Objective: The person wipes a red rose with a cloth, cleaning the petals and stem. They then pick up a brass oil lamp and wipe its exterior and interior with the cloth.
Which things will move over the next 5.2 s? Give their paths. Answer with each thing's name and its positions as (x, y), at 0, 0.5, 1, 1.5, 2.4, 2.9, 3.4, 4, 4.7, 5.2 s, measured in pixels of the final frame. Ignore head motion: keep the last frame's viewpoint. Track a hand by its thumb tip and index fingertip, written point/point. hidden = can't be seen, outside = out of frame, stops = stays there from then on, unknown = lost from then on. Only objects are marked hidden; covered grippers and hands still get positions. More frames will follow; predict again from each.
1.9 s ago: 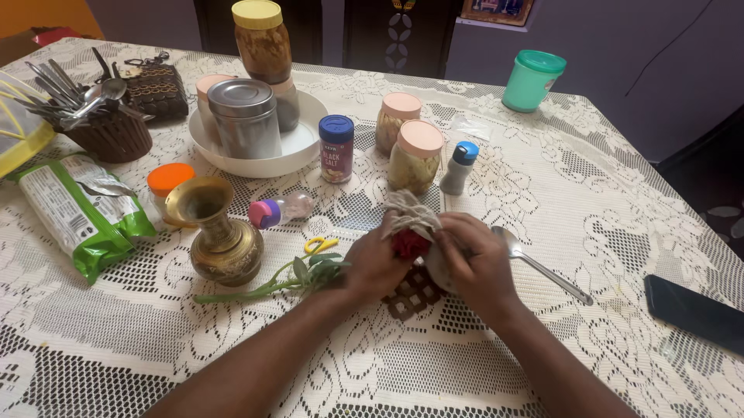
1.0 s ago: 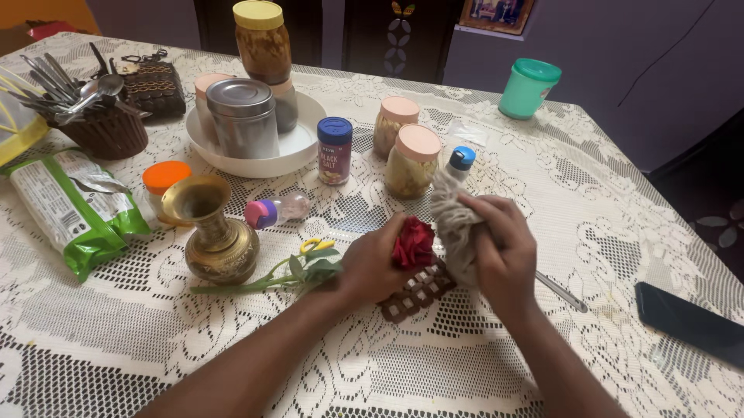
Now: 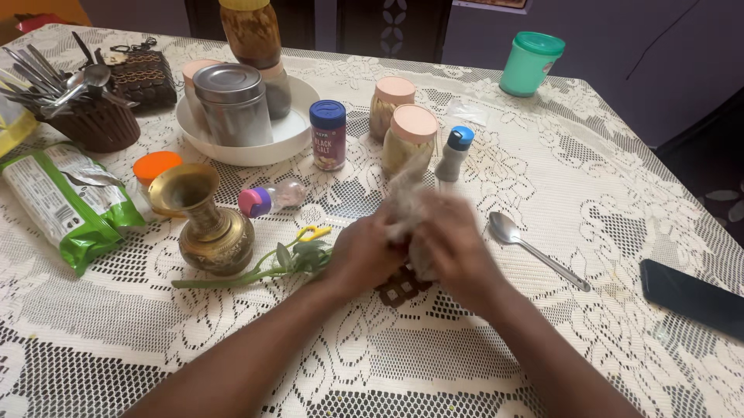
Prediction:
red rose with green stem: (314, 258) (314, 258) (352, 253) (348, 256) (312, 256) (311, 253) (310, 255) (342, 254) (317, 255) (402, 239)
grey-beige cloth: (409, 209) (409, 200) (412, 206) (417, 226) (394, 225) (386, 225) (387, 232) (421, 226) (407, 211) (461, 236)
left hand: (408, 244)/(410, 214) (404, 241)/(396, 243) (405, 248)/(398, 226) (411, 248)/(396, 242) (408, 241)/(398, 240) (408, 243)/(401, 230) (404, 244)/(405, 236) (420, 260)/(411, 244) (414, 235)/(411, 238) (430, 243)/(419, 244)
right hand: (426, 228)/(412, 205) (422, 238)/(414, 227) (417, 244)/(402, 218) (437, 230)/(429, 215) (414, 243)/(401, 222) (409, 250)/(393, 229) (411, 253)/(397, 241) (426, 232)/(416, 214) (439, 237)/(427, 205) (488, 196)/(468, 198)

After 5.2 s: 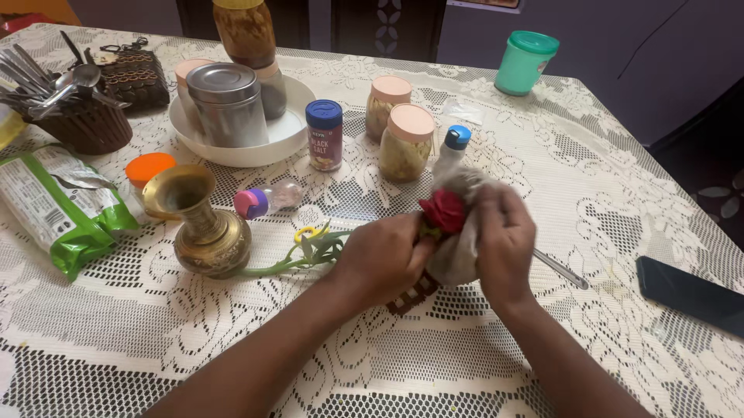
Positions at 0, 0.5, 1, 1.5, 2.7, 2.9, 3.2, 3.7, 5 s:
red rose with green stem: (401, 235) (420, 225) (406, 180) (412, 181) (429, 169) (429, 175) (420, 193) (414, 174) (432, 196)
grey-beige cloth: (460, 230) (459, 188) (421, 242) (418, 238) (416, 233) (420, 229) (430, 227) (428, 220) (447, 223)
left hand: (429, 238)/(418, 240) (435, 253)/(415, 233) (404, 202)/(413, 190) (412, 197)/(414, 194) (410, 206)/(411, 190) (415, 201)/(414, 199) (407, 194)/(418, 199) (411, 201)/(419, 204) (420, 230)/(404, 209)
right hand: (487, 189)/(467, 192) (482, 183)/(479, 170) (444, 186)/(423, 178) (452, 168)/(424, 176) (430, 196)/(412, 195) (440, 195)/(426, 189) (459, 176)/(438, 175) (448, 184)/(430, 180) (472, 171)/(457, 168)

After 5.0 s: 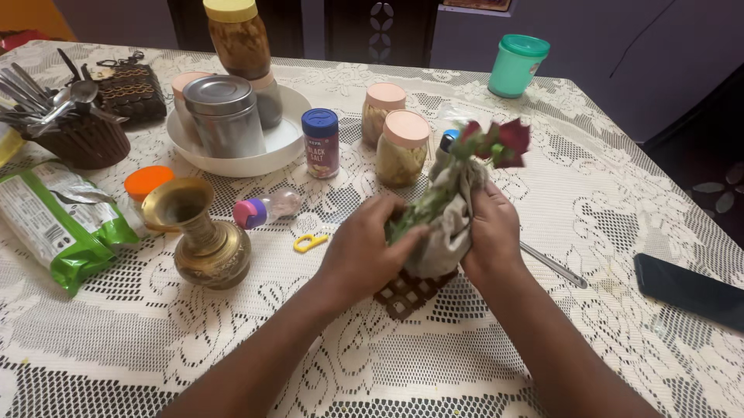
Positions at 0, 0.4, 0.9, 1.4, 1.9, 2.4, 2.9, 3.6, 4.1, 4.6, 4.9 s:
red rose with green stem: (432, 200) (431, 191) (424, 186) (435, 195) (429, 197) (420, 198) (417, 196) (396, 199) (398, 189) (392, 201) (401, 190)
grey-beige cloth: (448, 226) (433, 239) (459, 215) (447, 227) (448, 228) (447, 222) (484, 193) (445, 196) (448, 205) (435, 193) (443, 182)
left hand: (421, 234)/(405, 214) (410, 217)/(404, 204) (418, 214)/(396, 209) (414, 234)/(402, 227) (402, 231)/(394, 226) (396, 226)/(386, 221) (388, 217)/(390, 214) (386, 217)/(388, 200) (381, 207)/(385, 186) (395, 212)/(397, 198) (397, 212)/(400, 190)
right hand: (471, 175)/(456, 172) (448, 198)/(437, 191) (495, 169)/(478, 178) (467, 179)/(456, 176) (477, 175)/(459, 170) (485, 169)/(472, 166) (541, 161)/(516, 158) (432, 217)/(439, 180) (441, 198)/(441, 181) (426, 220)/(411, 197) (461, 183)/(450, 163)

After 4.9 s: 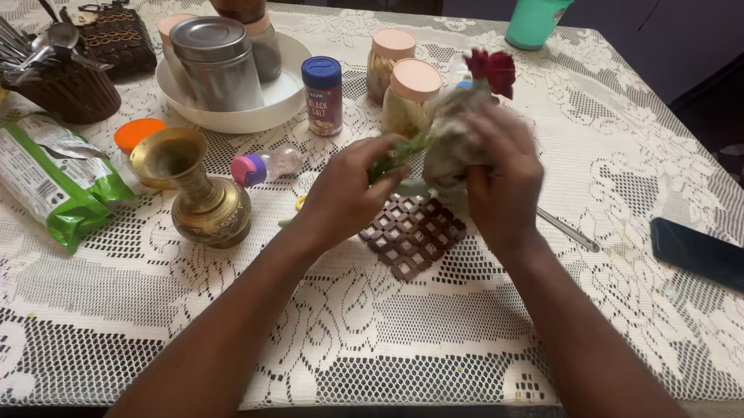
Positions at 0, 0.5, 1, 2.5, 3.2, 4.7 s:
red rose with green stem: (409, 149) (420, 120) (433, 146) (418, 144) (376, 151) (347, 146)
grey-beige cloth: (456, 139) (417, 179) (448, 189) (425, 201) (487, 163) (377, 213)
left hand: (405, 173)/(408, 149) (393, 155)/(404, 152) (415, 179)/(415, 164) (411, 165)/(418, 154) (384, 137)/(375, 164) (348, 126)/(356, 132)
right hand: (475, 141)/(465, 117) (447, 151)/(439, 136) (479, 144)/(472, 127) (414, 190)/(413, 181) (526, 130)/(506, 124) (390, 235)/(369, 224)

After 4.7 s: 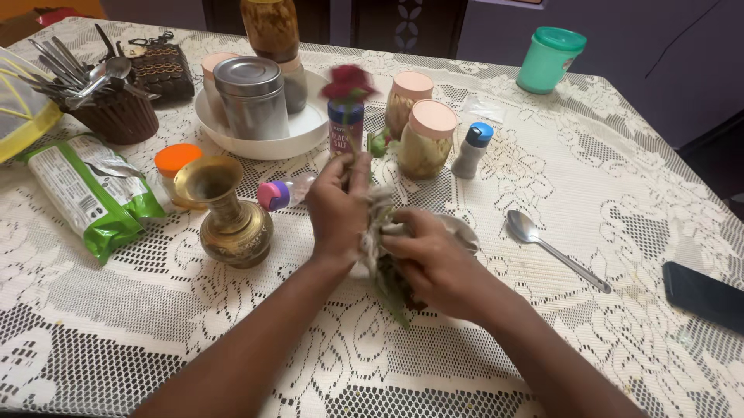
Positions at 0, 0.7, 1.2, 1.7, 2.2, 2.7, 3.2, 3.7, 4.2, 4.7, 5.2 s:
red rose with green stem: (363, 174) (360, 183) (361, 173) (390, 144) (361, 156) (344, 154) (347, 156) (377, 150) (339, 130) (360, 155) (359, 153)
grey-beige cloth: (389, 238) (396, 248) (397, 235) (412, 220) (474, 209) (405, 220) (441, 201) (476, 172) (399, 216) (476, 188) (431, 198)
left hand: (365, 157)/(372, 162) (348, 151)/(356, 158) (335, 149)/(366, 161) (386, 162)/(408, 176) (383, 155)/(385, 175) (331, 147)/(360, 171) (406, 172)/(407, 169) (407, 168)/(423, 176) (367, 156)/(409, 144) (392, 155)/(414, 179) (398, 165)/(409, 181)
right hand: (401, 260)/(381, 249) (415, 258)/(400, 263) (385, 270)/(383, 221) (404, 243)/(405, 219) (506, 179)/(471, 183) (395, 267)/(385, 241) (422, 229)/(432, 210) (433, 217)/(426, 194) (394, 253)/(393, 224) (473, 192)/(485, 183) (430, 227)/(439, 191)

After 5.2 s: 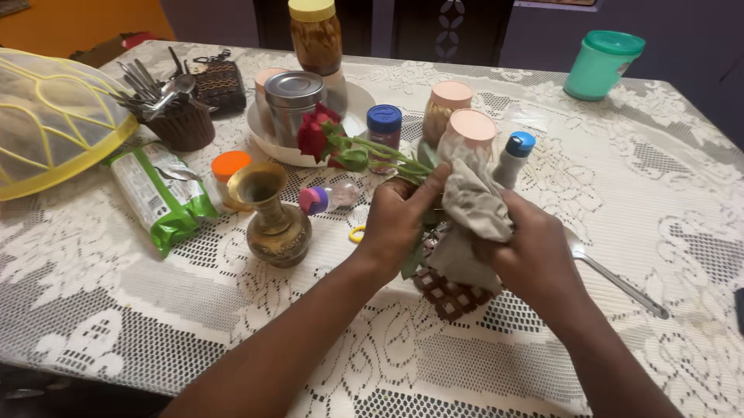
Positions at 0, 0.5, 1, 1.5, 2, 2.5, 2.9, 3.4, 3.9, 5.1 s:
red rose with green stem: (401, 163) (463, 131) (435, 156) (442, 192) (446, 171) (409, 164) (411, 166) (420, 168) (453, 163) (475, 172)
grey-beige cloth: (472, 209) (497, 202) (497, 259) (505, 199) (523, 191) (508, 207) (484, 221) (489, 225) (490, 229) (484, 243)
left hand: (439, 175)/(449, 191) (462, 190)/(444, 191) (449, 193)/(462, 173) (442, 193)/(428, 199) (454, 186)/(463, 192) (415, 174)/(427, 175) (427, 166)/(435, 186) (440, 187)/(440, 187) (453, 199)/(452, 192) (465, 215)/(472, 214)
right hand: (469, 238)/(481, 202) (485, 209)/(491, 192) (498, 204)/(464, 218) (536, 186)/(493, 203) (489, 217)/(476, 192) (593, 176)/(535, 176) (531, 206)/(502, 211) (509, 213)/(493, 193) (530, 199)/(505, 191) (500, 219)/(497, 199)

